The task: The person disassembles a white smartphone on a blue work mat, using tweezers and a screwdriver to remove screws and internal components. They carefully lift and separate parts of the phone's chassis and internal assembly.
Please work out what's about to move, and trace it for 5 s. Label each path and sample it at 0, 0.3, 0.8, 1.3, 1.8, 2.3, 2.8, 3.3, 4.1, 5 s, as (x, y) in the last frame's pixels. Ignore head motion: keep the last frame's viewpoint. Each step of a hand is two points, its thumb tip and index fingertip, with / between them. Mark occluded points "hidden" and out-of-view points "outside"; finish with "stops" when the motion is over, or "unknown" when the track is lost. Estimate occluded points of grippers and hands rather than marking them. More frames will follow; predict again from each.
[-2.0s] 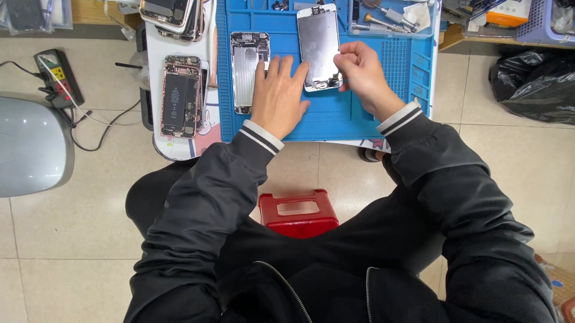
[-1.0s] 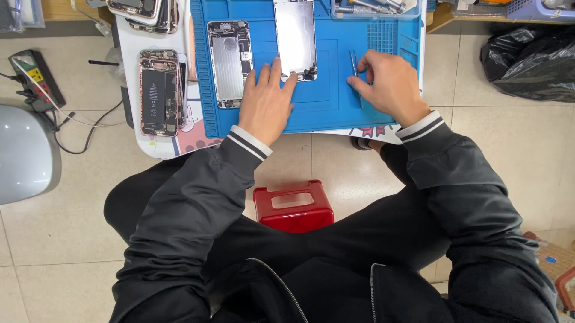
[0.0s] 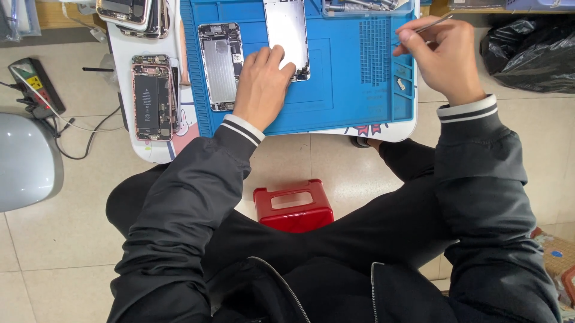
curved metal tweezers: (426, 27) (383, 52) (442, 20) (438, 23) (435, 23) (436, 24) (437, 23) (438, 23) (410, 27) (337, 55)
left hand: (278, 75)/(285, 74) (278, 74)/(287, 73) (277, 74)/(288, 73) (276, 78)/(287, 74) (277, 80)/(288, 74) (277, 81)/(288, 74) (278, 80)/(288, 74) (278, 80)/(287, 75) (291, 87)/(285, 72) (297, 58)/(305, 64)
right hand: (399, 35)/(396, 37) (367, 57)/(365, 53) (419, 23)/(422, 23) (420, 25)/(426, 25) (419, 25)/(425, 28) (421, 28)/(426, 30) (420, 27)/(425, 27) (421, 27)/(426, 29) (387, 33)/(392, 34) (314, 57)/(320, 59)

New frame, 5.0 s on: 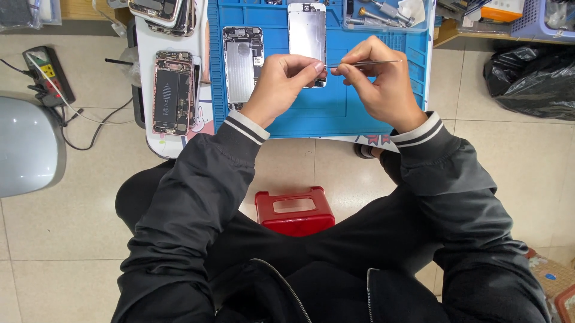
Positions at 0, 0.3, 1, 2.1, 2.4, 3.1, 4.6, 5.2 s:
left hand: (322, 64)/(328, 70) (316, 53)/(323, 52) (325, 62)/(332, 53) (327, 63)/(333, 55) (326, 65)/(333, 56) (327, 72)/(331, 56) (302, 79)/(302, 79) (303, 77)/(301, 79)
right hand: (341, 64)/(345, 66) (360, 52)/(364, 53) (354, 75)/(350, 79) (355, 72)/(345, 78) (354, 74)/(346, 79) (350, 69)/(351, 68) (326, 85)/(323, 82) (326, 85)/(323, 82)

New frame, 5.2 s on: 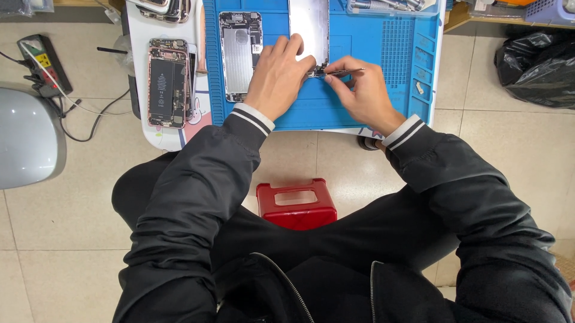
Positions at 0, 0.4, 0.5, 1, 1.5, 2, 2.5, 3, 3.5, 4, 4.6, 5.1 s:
curved metal tweezers: (340, 73) (343, 70) (344, 70) (342, 70) (368, 75) (361, 71) stops
silver precision screwdriver: outside outside outside outside outside outside outside (377, 36) (338, 72) (328, 60) (327, 63) (324, 65)
right hand: (328, 75)/(325, 72) (328, 75)/(326, 71) (329, 74)/(326, 72) (329, 76)/(328, 72) (373, 59)/(364, 65) outside outside (368, 37)/(371, 32) (329, 78)/(332, 71) (319, 69)/(324, 62) (319, 73)/(322, 66) (317, 74)/(321, 65)

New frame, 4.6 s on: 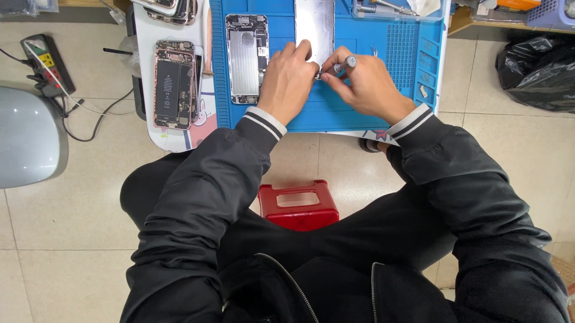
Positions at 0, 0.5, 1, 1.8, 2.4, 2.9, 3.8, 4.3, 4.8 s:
silver precision screwdriver: (339, 67) (336, 69) (332, 64) (321, 69) (322, 69) (333, 65) (420, 5) outside outside
left hand: (309, 70)/(306, 78) (308, 70)/(307, 77) (309, 70)/(306, 78) (308, 69)/(305, 76) (306, 69)/(304, 77) (309, 75)/(306, 71) (295, 71)/(305, 78) (313, 83)/(311, 71) (332, 89)/(326, 64)
right hand: (324, 76)/(328, 69) (323, 77)/(327, 68) (319, 73)/(325, 45) (321, 61)/(327, 65) (324, 59)/(324, 58) (334, 60)/(331, 50) outside outside (320, 36)/(336, 36)

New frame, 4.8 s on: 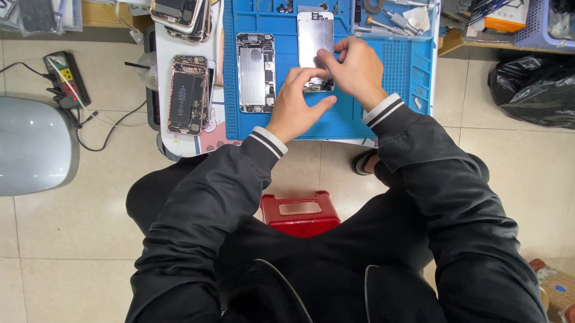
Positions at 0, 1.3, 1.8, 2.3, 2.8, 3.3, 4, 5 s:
white phone screen assembly with metal back plate: (315, 50) (328, 77) (325, 69) (326, 73) (328, 78) (330, 77) (330, 75) (326, 74)
curved metal tweezers: (376, 86) (376, 86) (376, 86) (376, 86) (376, 86) (374, 83) (392, 50) (369, 60)
left hand: (333, 98)/(327, 76) (298, 83)/(303, 75) (291, 72)/(298, 67) (289, 75)/(294, 68) (290, 75)/(293, 72) (292, 77)/(296, 71) (292, 75)/(298, 66) (290, 74)/(296, 66)
right hand: (321, 52)/(335, 53) (354, 78)/(352, 77) (349, 66)/(345, 62) (347, 67)/(343, 64) (384, 55)/(381, 59) (371, 86)/(371, 74) (401, 60)/(397, 53) (352, 70)/(364, 66)

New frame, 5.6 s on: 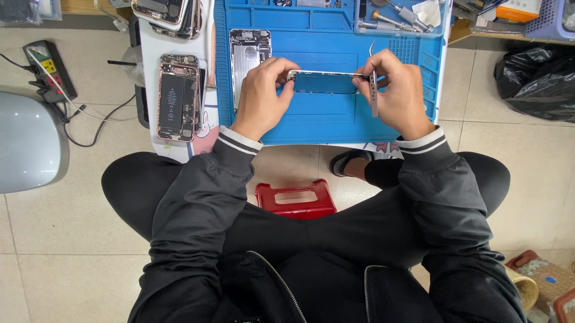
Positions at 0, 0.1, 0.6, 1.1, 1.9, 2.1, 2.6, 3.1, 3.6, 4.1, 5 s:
white phone screen assembly with metal back plate: (326, 82) (326, 82) (325, 82) (325, 82) (325, 82) (325, 82) (325, 83) (326, 84) (317, 89) (320, 93) (320, 93)
curved metal tweezers: (374, 83) (372, 83) (367, 86) (367, 88) (369, 86) (369, 87) (369, 88) (369, 88) (364, 95) (438, 74) (481, 75)
left hand: (290, 81)/(298, 72) (289, 81)/(296, 73) (290, 79)/(297, 68) (290, 77)/(294, 72) (289, 77)/(295, 70) (289, 78)/(295, 71) (289, 78)/(295, 72) (292, 85)/(301, 71) (336, 96)/(340, 83) (343, 87)/(348, 86) (338, 88)/(332, 91)
right hand: (356, 78)/(368, 74) (357, 79)/(366, 75) (361, 80)/(364, 78) (363, 81)/(363, 79) (364, 82)/(361, 81) (363, 82)/(361, 80) (364, 83)/(361, 80) (365, 83)/(361, 81) (347, 87)/(352, 88) (395, 67)/(390, 63) (449, 72)/(450, 73)

